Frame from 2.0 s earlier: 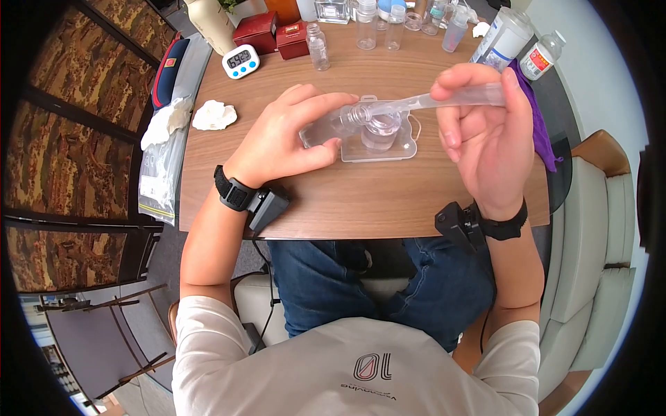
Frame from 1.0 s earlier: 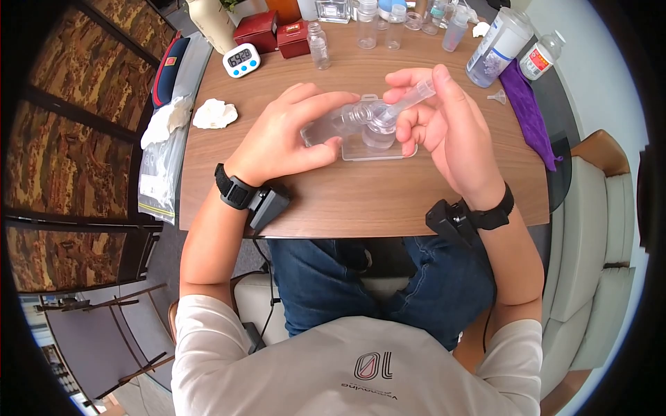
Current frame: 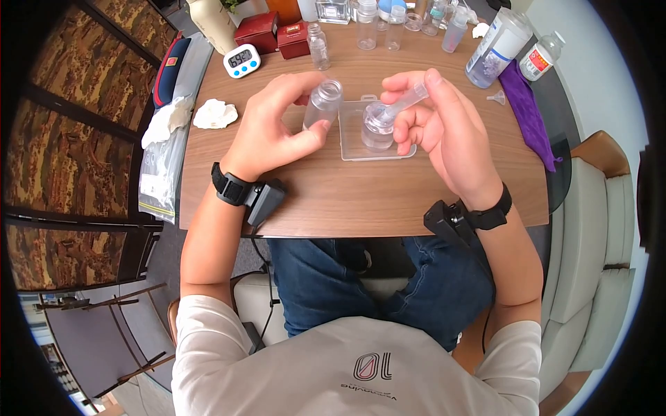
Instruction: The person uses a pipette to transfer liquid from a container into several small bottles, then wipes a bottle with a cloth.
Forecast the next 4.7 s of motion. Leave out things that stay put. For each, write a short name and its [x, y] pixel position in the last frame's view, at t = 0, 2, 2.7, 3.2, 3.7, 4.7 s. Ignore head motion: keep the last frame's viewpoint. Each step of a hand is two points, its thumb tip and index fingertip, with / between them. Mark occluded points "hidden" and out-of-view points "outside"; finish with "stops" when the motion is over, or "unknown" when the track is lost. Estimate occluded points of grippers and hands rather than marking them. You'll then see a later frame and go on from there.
small clear plastic bottle: [322, 108] hidden [332, 124] stops
translucent plastic pipette: [402, 104] [441, 95] [439, 96] [461, 100] [406, 103] [404, 102]
right hand: [436, 68]/[389, 85] [537, 73]/[455, 72] [531, 73]/[453, 74] [546, 78]/[477, 79] [442, 65]/[391, 88] [436, 71]/[391, 89]

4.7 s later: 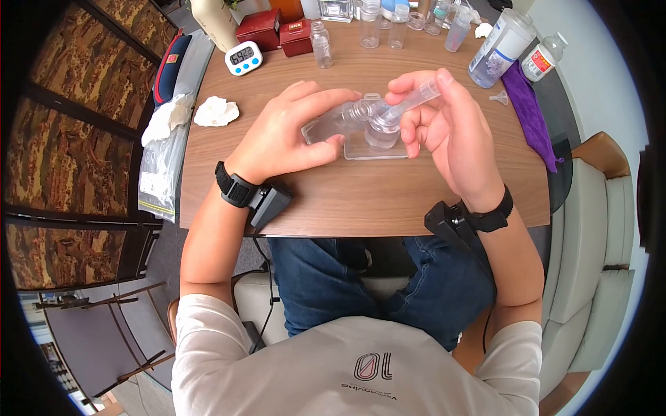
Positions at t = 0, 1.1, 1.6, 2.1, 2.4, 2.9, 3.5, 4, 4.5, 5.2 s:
translucent plastic pipette: [410, 102] [450, 95] [448, 99] [447, 100] [461, 105] [410, 101] [410, 101] [406, 104] [471, 97] [441, 104]
right hand: [442, 71]/[397, 88] [535, 79]/[458, 68] [549, 85]/[457, 76] [548, 85]/[454, 78] [554, 88]/[473, 77] [451, 64]/[397, 81] [451, 63]/[397, 81] [438, 73]/[394, 85] [565, 100]/[502, 77] [537, 96]/[448, 88]

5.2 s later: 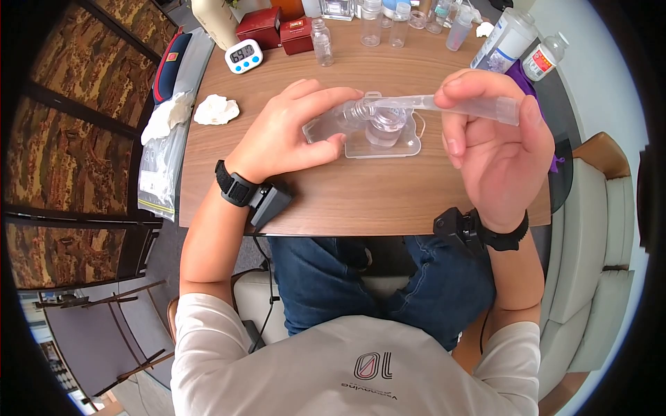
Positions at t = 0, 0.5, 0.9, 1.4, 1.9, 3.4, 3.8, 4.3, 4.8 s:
translucent plastic pipette: [443, 103] [442, 103] [453, 104] [412, 101] [410, 101] [453, 99] [449, 99] [447, 101] [429, 98]
right hand: [540, 96]/[451, 87] [538, 95]/[450, 88] [525, 77]/[454, 81] [450, 65]/[398, 80] [449, 64]/[397, 80] [542, 92]/[477, 86] [540, 88]/[471, 84] [541, 89]/[469, 81] [480, 65]/[420, 76]

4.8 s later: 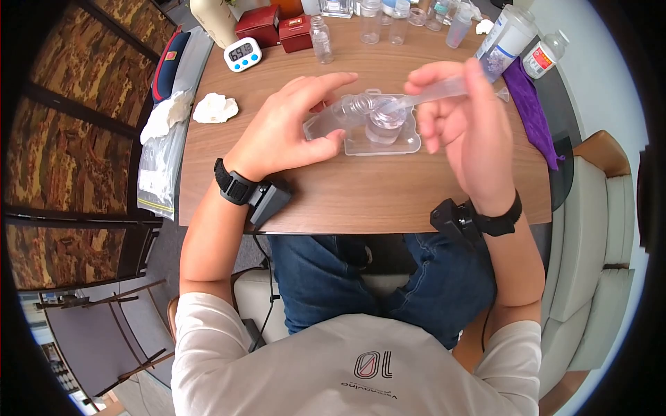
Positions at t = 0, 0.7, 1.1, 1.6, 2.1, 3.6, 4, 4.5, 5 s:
translucent plastic pipette: [429, 95] [409, 99] [467, 98] [451, 95] [450, 94] [408, 100] [458, 94] [451, 93] [449, 94]
right hand: [480, 62]/[419, 73] [444, 66]/[395, 82] [542, 84]/[479, 59] [538, 90]/[469, 68] [542, 91]/[467, 70] [441, 68]/[394, 83] [520, 74]/[458, 67] [541, 87]/[470, 68] [544, 86]/[466, 72]

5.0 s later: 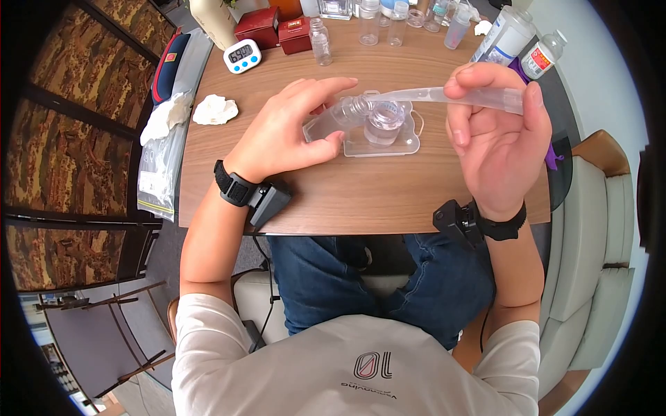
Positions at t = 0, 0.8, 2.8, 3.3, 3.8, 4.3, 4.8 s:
translucent plastic pipette: [446, 95] [406, 100] [441, 101] [407, 102] [406, 102] [404, 103] [466, 96]
right hand: [541, 85]/[463, 73] [438, 66]/[394, 83] [529, 93]/[458, 85] [443, 66]/[396, 89] [441, 67]/[393, 87] [436, 72]/[391, 88] [556, 96]/[491, 78]

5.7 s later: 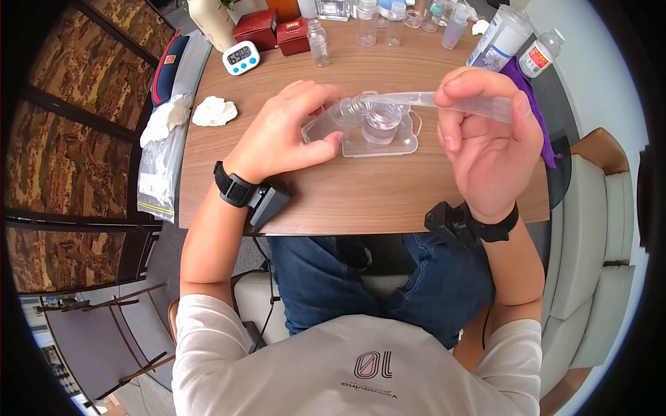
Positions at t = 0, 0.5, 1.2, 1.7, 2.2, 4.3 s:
small clear plastic bottle: [334, 119] [333, 119] [319, 97] [321, 99] [326, 108] [336, 118]
translucent plastic pipette: [435, 100] [439, 99] [398, 105] [400, 103] [400, 103] hidden
left hand: [334, 137]/[345, 97] [335, 136]/[340, 99] [319, 111]/[311, 71] [321, 113]/[313, 73] [327, 124]/[325, 80] [336, 133]/[339, 60]
right hand: [525, 98]/[454, 86] [533, 96]/[460, 83] [430, 68]/[383, 90] [434, 67]/[384, 90] [428, 70]/[385, 90] unknown

